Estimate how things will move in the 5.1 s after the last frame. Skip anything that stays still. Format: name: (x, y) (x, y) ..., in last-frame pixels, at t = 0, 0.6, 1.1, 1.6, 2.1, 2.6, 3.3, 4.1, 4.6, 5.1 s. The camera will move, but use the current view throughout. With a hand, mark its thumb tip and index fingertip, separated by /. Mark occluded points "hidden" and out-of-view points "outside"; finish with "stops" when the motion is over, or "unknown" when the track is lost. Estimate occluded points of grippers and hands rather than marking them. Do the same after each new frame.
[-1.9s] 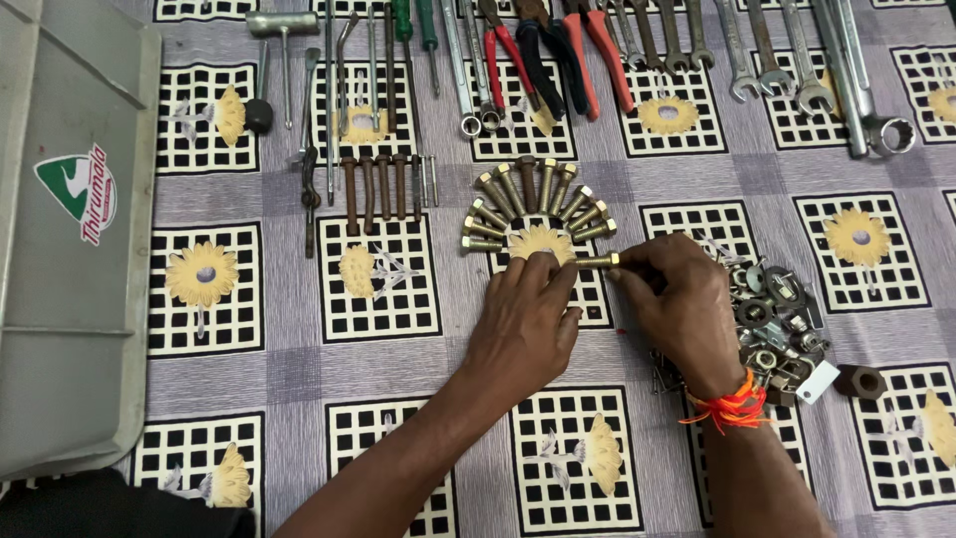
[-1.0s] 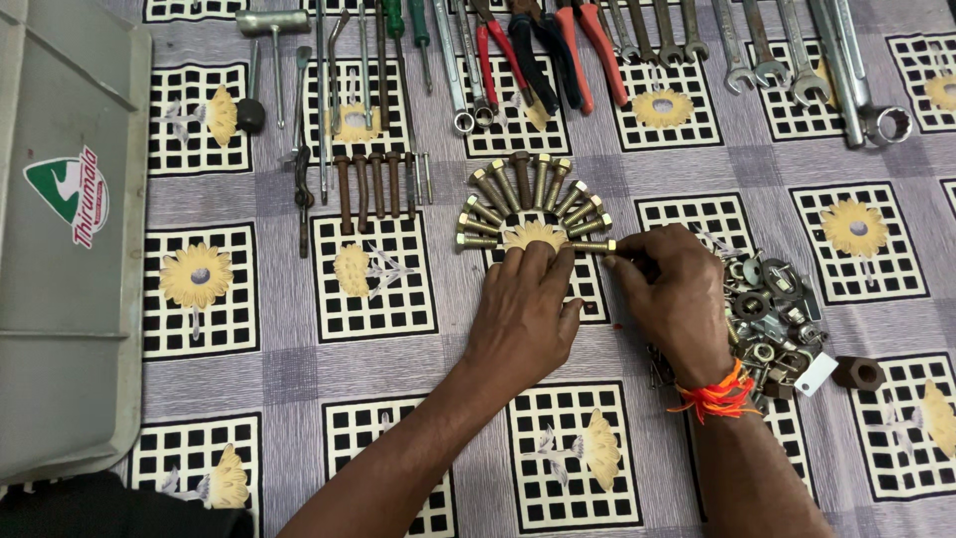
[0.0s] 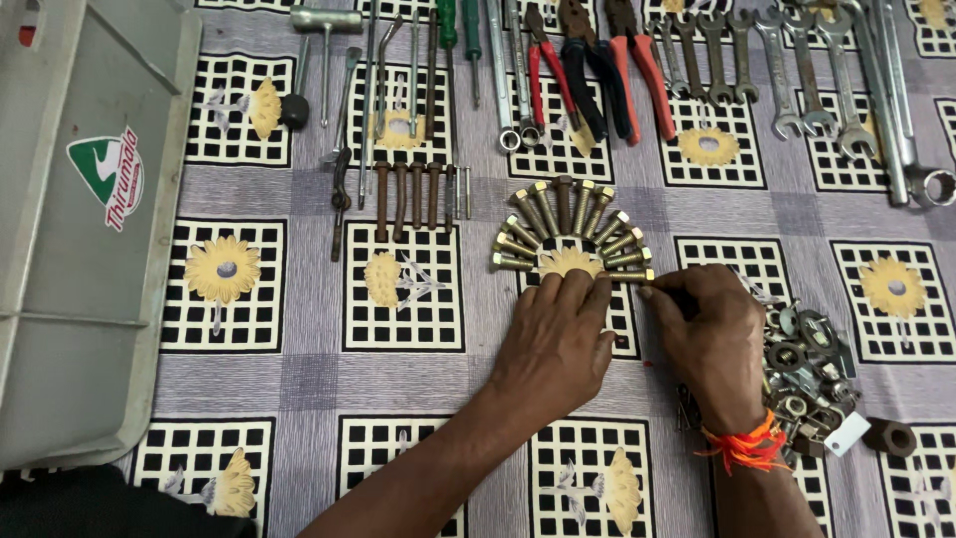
brass-coloured hex bolt: hidden hidden hidden hidden hidden hidden (754, 357) (534, 327) (506, 314) (507, 312)
left hand: (607, 338)/(598, 279) (609, 337)/(598, 281) (608, 340)/(598, 280) (608, 341)/(598, 281) (609, 340)/(598, 278) (602, 338)/(597, 286) (567, 382)/(572, 335) (478, 345)/(482, 326) (476, 339)/(481, 307) (477, 340)/(479, 306)
right hand: (650, 290)/(665, 284) (650, 290)/(662, 284) (651, 288)/(663, 285) (652, 290)/(663, 285) (650, 289)/(663, 286) (837, 282)/(844, 279) (756, 364)/(750, 346) (536, 335)/(528, 320) (527, 322)/(525, 297) (526, 329)/(529, 307)

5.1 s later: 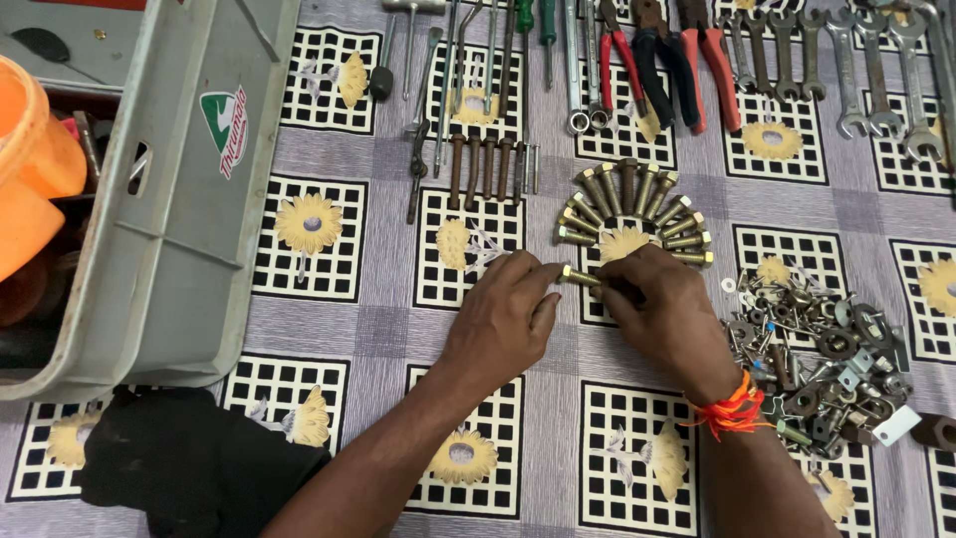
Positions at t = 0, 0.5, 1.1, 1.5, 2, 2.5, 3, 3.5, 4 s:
brass-coloured hex bolt: (581, 276) (580, 266) (578, 261) stops
left hand: (551, 300)/(554, 270) (553, 299)/(549, 264) (556, 312)/(546, 258) stops
right hand: (599, 294)/(603, 274) (600, 274)/(607, 266) (597, 269)/(606, 261) (598, 269)/(604, 260) (605, 270)/(606, 256) stops

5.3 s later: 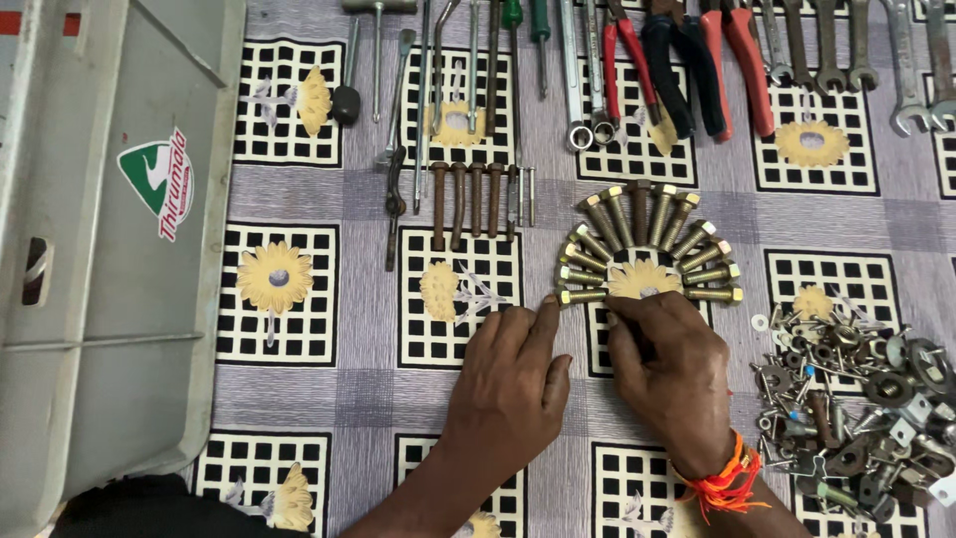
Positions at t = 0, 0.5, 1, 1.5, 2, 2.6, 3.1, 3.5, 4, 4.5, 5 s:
greenish hex bolt: (836, 496) (836, 496) (836, 496) hidden hidden (873, 521) (891, 463) (602, 375) (605, 368) (591, 347) (591, 335)
left hand: (562, 360)/(545, 301) (563, 359)/(548, 302) (555, 360)/(545, 309) (560, 360)/(548, 309) (560, 366)/(554, 316) (586, 406)/(593, 375) (577, 399)/(584, 374) (576, 404)/(585, 374) (579, 394)/(577, 357) (564, 380)/(558, 346) (562, 401)/(560, 351)
right hand: (621, 322)/(616, 297) (625, 324)/(622, 303) (646, 386)/(649, 362) (783, 438)/(782, 402) outside/(942, 520) outside/(898, 515) (902, 498)/(915, 451) (622, 407)/(620, 379) (621, 398)/(626, 369) (615, 367)/(622, 347) (612, 358)/(620, 343)

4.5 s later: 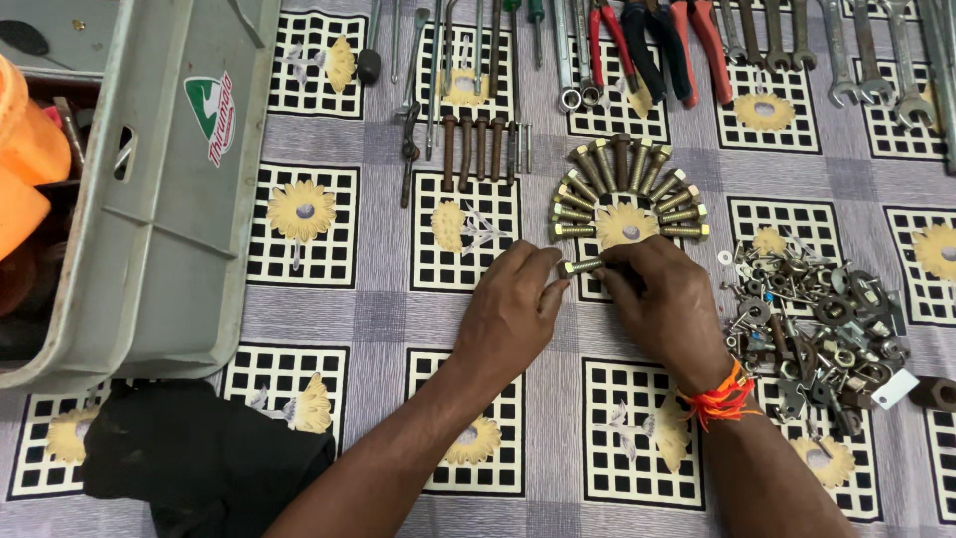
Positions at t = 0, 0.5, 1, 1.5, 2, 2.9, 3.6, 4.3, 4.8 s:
greenish hex bolt: (583, 266) (582, 254) (580, 246) (578, 242) stops
left hand: (561, 285)/(555, 257) (560, 301)/(557, 260) stops
right hand: (604, 274)/(609, 256) (601, 267)/(608, 254) (601, 262)/(606, 243) (600, 261)/(603, 238) (599, 259)/(601, 237) (600, 259)/(602, 234) (604, 265)/(605, 242) stops

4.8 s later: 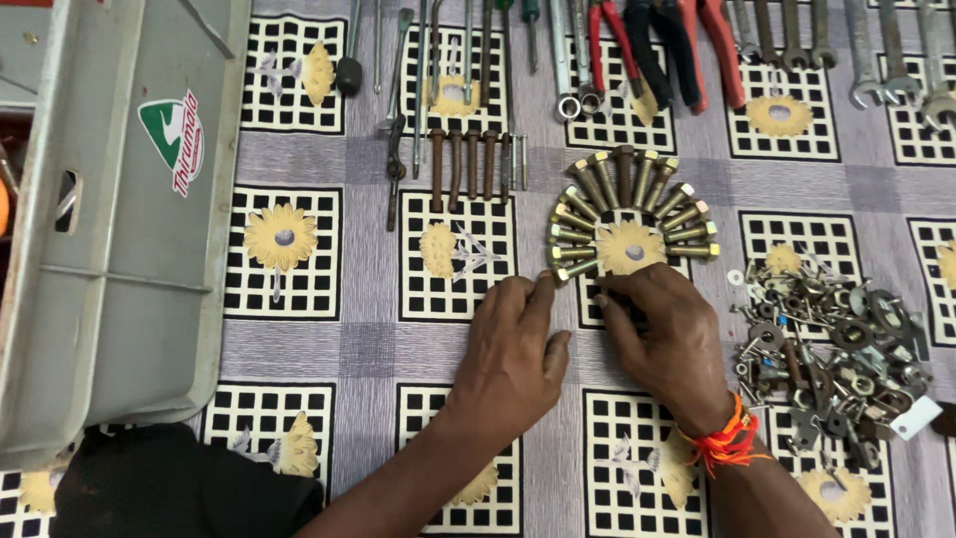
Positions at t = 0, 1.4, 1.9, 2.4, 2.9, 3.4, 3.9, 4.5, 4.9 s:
left hand: (560, 338)/(543, 277) (552, 323)/(531, 263) (553, 323)/(530, 263) (548, 323)/(525, 262) (550, 322)/(527, 262) (549, 321)/(524, 262) (550, 324)/(525, 264) (545, 330)/(533, 278) (545, 331)/(534, 279)
right hand: (606, 298)/(607, 277) (632, 313)/(603, 265) (624, 294)/(600, 258) (619, 286)/(597, 255) (619, 283)/(594, 255) (617, 282)/(594, 255) (616, 282)/(596, 255) (621, 291)/(599, 266) (621, 290)/(599, 267)

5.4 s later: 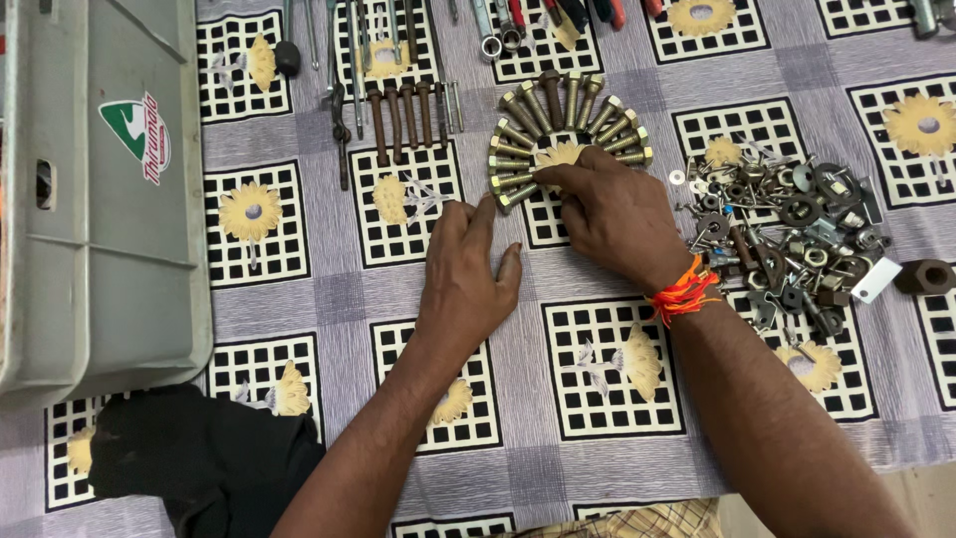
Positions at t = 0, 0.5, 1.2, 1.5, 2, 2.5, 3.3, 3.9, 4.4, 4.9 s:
left hand: (513, 252)/(483, 199) (513, 251)/(485, 198) (516, 252)/(491, 199) (515, 255)/(495, 207) (512, 255)/(505, 223) (523, 271)/(522, 259) (619, 209)/(593, 173) (618, 208)/(596, 170) (632, 209)/(619, 189) (705, 259)/(720, 238)
right hand: (570, 194)/(545, 174) (570, 193)/(543, 174) (583, 193)/(563, 179) (706, 138)/(693, 126) (728, 148)/(721, 132) (719, 148)/(708, 131) (714, 172)/(684, 145) (706, 179)/(674, 156) (776, 153)/(753, 125) (927, 115)/(916, 97)

